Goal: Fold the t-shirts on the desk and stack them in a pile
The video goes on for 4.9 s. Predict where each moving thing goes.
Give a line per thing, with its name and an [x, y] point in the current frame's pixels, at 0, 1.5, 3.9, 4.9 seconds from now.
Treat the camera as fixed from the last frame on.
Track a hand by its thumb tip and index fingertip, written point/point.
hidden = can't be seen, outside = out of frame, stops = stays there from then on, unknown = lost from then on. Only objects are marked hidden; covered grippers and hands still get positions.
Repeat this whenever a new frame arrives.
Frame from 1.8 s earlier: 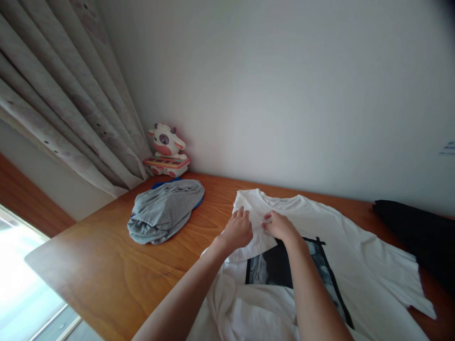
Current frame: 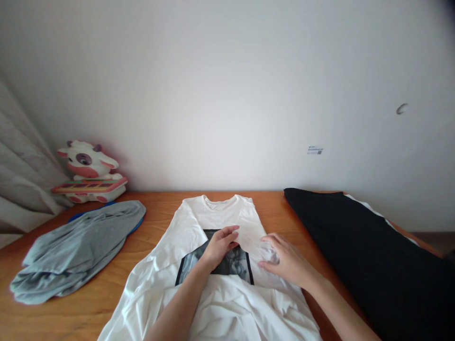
white t-shirt with dark print: [215, 278] [221, 276] [217, 260] [219, 300]
left hand: [240, 232]/[239, 227] [255, 229]/[263, 226] [142, 284]/[128, 294] unknown
right hand: [263, 260]/[260, 242] [268, 255]/[262, 250] [305, 278]/[306, 281] [284, 256]/[283, 241]

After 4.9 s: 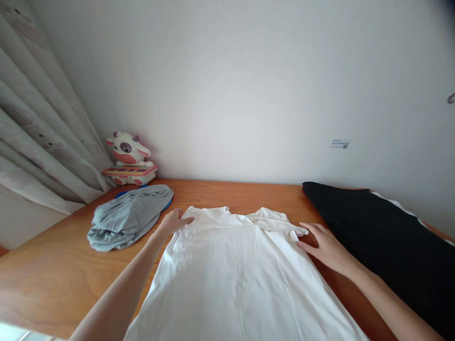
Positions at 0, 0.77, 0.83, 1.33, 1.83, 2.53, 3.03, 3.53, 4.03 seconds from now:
white t-shirt with dark print: [238, 270] [239, 270] [239, 270] [244, 276] [246, 266] [246, 268] [257, 263] [251, 261] [247, 262]
right hand: [300, 239]/[299, 228] [289, 221]/[296, 222] [289, 219]/[294, 216] [345, 266]/[348, 267] [287, 215]/[287, 210] [289, 217]/[295, 219] [312, 211]/[309, 206] [261, 217]/[267, 210] [283, 216]/[289, 209]

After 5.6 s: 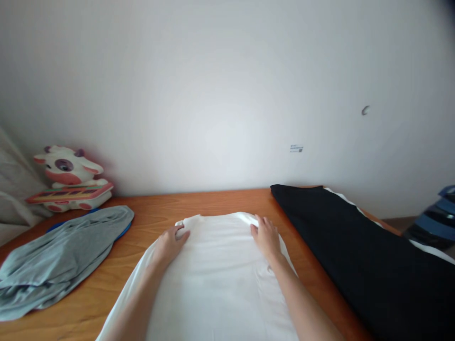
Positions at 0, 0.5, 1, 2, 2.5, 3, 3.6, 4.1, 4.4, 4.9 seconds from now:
white t-shirt with dark print: [215, 277] [228, 276] [260, 257] [345, 233] [355, 223] [347, 233] [350, 236] [353, 237] [353, 242] [334, 237]
left hand: [186, 231]/[183, 226] [197, 218]/[197, 218] [234, 184]/[229, 185] [344, 280]/[349, 267] [364, 261]/[368, 260] [394, 296]/[379, 269] [406, 309]/[392, 303] [423, 328]/[379, 274] outside/[383, 320] [217, 278]/[225, 266]
right hand: [254, 225]/[256, 217] [277, 242]/[278, 247] [333, 255]/[346, 279] [446, 258]/[432, 250] [394, 320]/[383, 269] [442, 290]/[401, 262] outside/[423, 279] [366, 265]/[362, 247] [348, 245]/[349, 242] [276, 256]/[272, 242]

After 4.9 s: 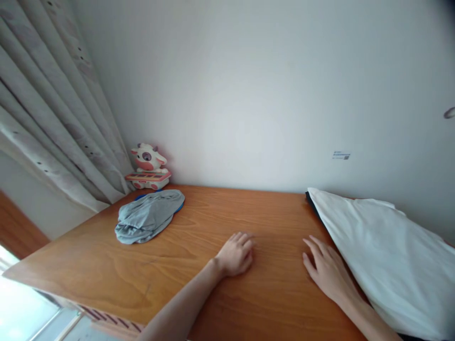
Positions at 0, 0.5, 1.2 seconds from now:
left hand: [251, 254]/[258, 247] [233, 230]/[232, 222] [234, 230]/[233, 222]
right hand: [308, 252]/[304, 239] [260, 230]/[262, 220] [261, 230]/[260, 223]

